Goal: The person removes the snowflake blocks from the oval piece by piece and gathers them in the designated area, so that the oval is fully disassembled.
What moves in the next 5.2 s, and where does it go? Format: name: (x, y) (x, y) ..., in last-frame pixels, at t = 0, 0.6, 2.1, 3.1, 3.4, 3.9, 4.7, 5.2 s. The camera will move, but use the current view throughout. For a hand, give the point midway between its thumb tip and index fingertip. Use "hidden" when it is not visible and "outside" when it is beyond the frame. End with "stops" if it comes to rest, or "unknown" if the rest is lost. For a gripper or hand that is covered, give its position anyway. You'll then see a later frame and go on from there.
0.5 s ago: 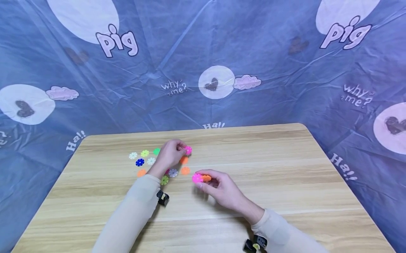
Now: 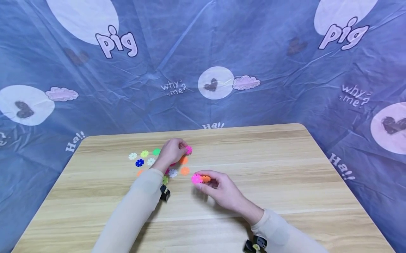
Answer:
pink snowflake block: (197, 179) (198, 180) (199, 176) (195, 177) (192, 176) (189, 177) stops
orange snowflake block: (206, 179) (207, 179) (208, 176) (203, 176) (200, 175) (197, 177) stops
left hand: (190, 150) (189, 150) (190, 169) (194, 181) stops

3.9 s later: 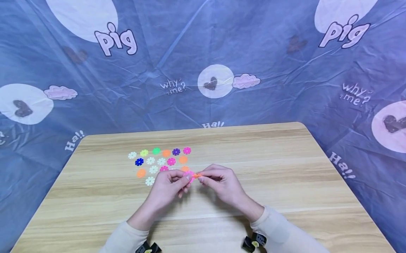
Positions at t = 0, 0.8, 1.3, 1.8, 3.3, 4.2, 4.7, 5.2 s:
pink snowflake block: (189, 176) (188, 178) (187, 178) (185, 181) (177, 180) stops
left hand: (194, 180) (194, 182) (192, 181) (189, 182) (180, 181) (178, 182) (179, 182) (180, 185)
right hand: (201, 179) (200, 181) (202, 179) (202, 178) (204, 176) (204, 174) stops

